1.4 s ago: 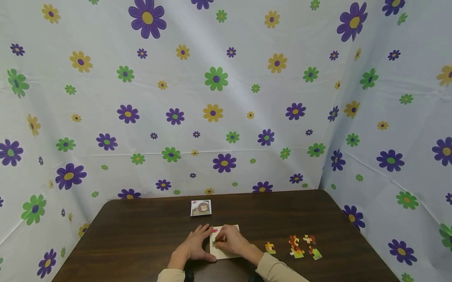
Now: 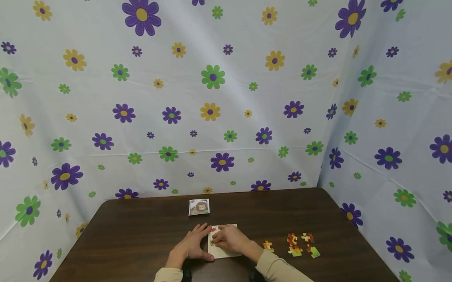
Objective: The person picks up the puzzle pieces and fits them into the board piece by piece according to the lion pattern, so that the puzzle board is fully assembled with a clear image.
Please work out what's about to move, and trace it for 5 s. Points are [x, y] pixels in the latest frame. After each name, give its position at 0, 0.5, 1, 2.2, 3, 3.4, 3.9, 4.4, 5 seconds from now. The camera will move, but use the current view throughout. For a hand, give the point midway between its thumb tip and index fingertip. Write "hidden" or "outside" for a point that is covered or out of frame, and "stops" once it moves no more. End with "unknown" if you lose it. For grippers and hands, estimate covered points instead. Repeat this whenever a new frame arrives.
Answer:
red and orange lion mane puzzle piece: [292, 239] [292, 239] [292, 239] [292, 241] [291, 235] [291, 235] [291, 233] [286, 231] [268, 214]
right hand: [213, 246] [213, 246] [223, 228] [294, 234] [295, 235] [293, 237] [294, 237] [291, 231] [270, 213]

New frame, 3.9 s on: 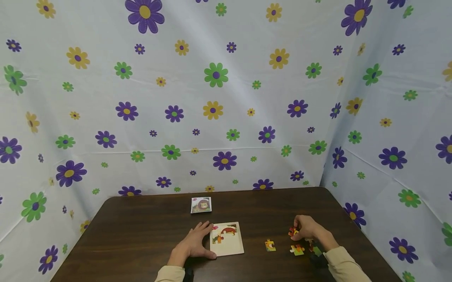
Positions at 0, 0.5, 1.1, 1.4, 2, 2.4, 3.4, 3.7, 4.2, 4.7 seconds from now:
red and orange lion mane puzzle piece: [293, 233] [289, 230] [270, 213] [261, 214] [242, 227] [233, 235] [225, 237] stops
right hand: [295, 236] [293, 230] [272, 212] [261, 213] [238, 224] [229, 232] [222, 235] [222, 235] [222, 236] [221, 243]

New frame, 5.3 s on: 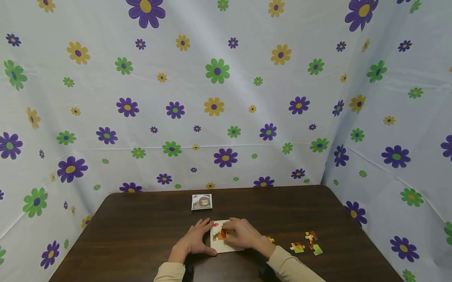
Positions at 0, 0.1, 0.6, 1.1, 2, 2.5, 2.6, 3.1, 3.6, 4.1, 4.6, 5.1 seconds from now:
right hand: [222, 237] [223, 238] [223, 238] [222, 240] [223, 229] [251, 210] [257, 210] [279, 212] [295, 223] [306, 231] [311, 235] [313, 235]

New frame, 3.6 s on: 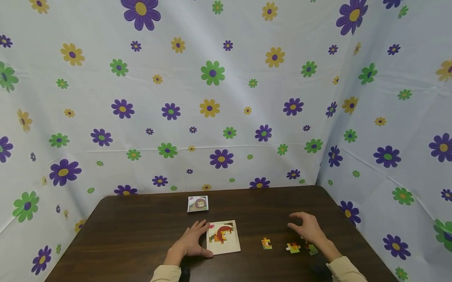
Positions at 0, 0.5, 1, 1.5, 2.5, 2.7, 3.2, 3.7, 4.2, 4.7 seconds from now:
yellow and red lion face puzzle piece: [306, 236] [306, 237] [306, 237] [307, 232] [292, 219] [281, 215] [250, 220] [234, 229] [229, 233] [229, 235]
right hand: [291, 223] [302, 231] [306, 235] [308, 235] [295, 219] [283, 215] [252, 220] [234, 230] [231, 236] [231, 237]

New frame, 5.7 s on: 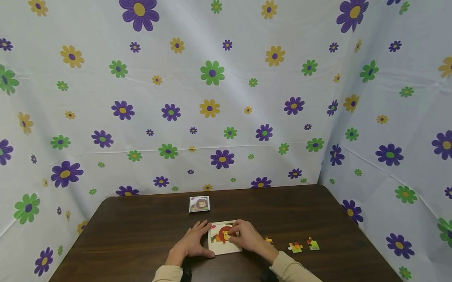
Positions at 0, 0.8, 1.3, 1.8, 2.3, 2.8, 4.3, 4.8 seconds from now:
right hand: [227, 241] [228, 240] [229, 240] [230, 240] [229, 239] [229, 239] [271, 246] [267, 244]

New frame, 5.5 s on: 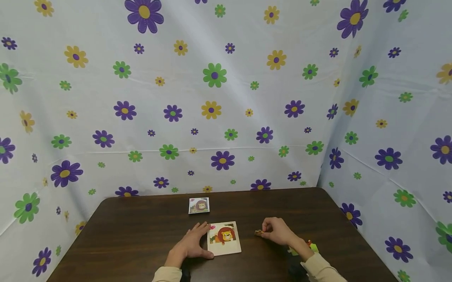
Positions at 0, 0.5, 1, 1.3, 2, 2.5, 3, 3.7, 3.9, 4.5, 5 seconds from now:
orange and green lion leg puzzle piece: [259, 233] [253, 226] [237, 227] [228, 231] [220, 241] [216, 244] stops
right hand: [263, 237] [254, 228] [236, 229] [227, 233] [220, 243] [216, 246] [216, 245] [213, 249] stops

